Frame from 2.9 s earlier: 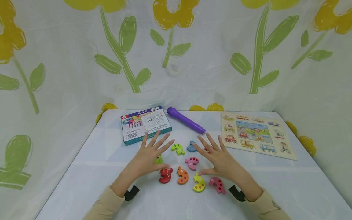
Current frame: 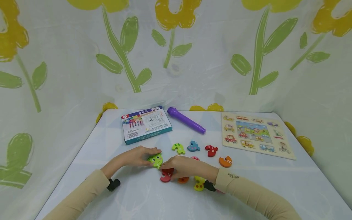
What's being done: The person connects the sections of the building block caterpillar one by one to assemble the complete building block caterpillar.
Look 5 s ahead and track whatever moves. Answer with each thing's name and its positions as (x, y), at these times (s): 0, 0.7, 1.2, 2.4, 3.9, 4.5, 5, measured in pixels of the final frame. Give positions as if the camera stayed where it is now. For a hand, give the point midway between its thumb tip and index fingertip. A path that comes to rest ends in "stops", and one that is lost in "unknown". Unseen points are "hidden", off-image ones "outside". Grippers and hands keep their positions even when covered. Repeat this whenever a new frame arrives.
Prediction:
red number 2 block: (167, 175) (168, 175) (168, 173) (164, 166) stops
left hand: (156, 160) (152, 161) (151, 162) stops
right hand: (163, 176) (166, 175) (166, 173) (162, 168) (161, 169) (165, 166) (172, 165)

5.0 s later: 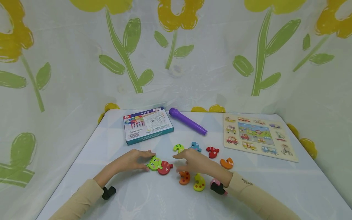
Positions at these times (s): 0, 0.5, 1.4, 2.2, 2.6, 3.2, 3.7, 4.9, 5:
orange spotted block: (185, 177) (185, 177) (185, 177) (184, 173) (181, 170) (178, 169) (174, 170) stops
right hand: (173, 166) (178, 169) (180, 179) (181, 173) (177, 171) (174, 169) (170, 170) stops

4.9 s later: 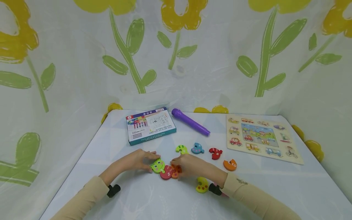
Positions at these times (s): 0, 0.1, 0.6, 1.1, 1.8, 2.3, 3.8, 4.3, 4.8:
left hand: (155, 166) (155, 165) (158, 167) (162, 168) stops
right hand: (171, 172) (172, 172) (178, 172) (185, 169) (195, 165) (200, 169) (195, 168) stops

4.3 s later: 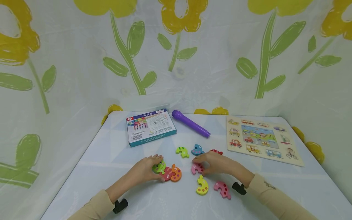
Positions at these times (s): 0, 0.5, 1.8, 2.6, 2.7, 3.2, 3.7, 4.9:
light pink spotted block: (197, 168) (198, 168) (192, 165) (185, 164) (183, 164) (179, 165) stops
right hand: (195, 170) (196, 171) (191, 168) (183, 167) (182, 167) (177, 167) stops

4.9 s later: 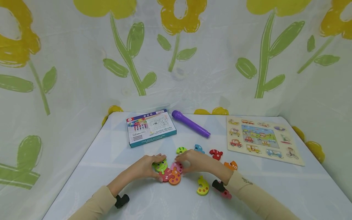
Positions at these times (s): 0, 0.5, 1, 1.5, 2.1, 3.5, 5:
green striped block: (181, 150) (181, 150) (181, 150) (183, 152) (183, 152) (183, 152) (184, 159)
right hand: (177, 169) (181, 166) (185, 159) (184, 155) (181, 154) (182, 154) (182, 161)

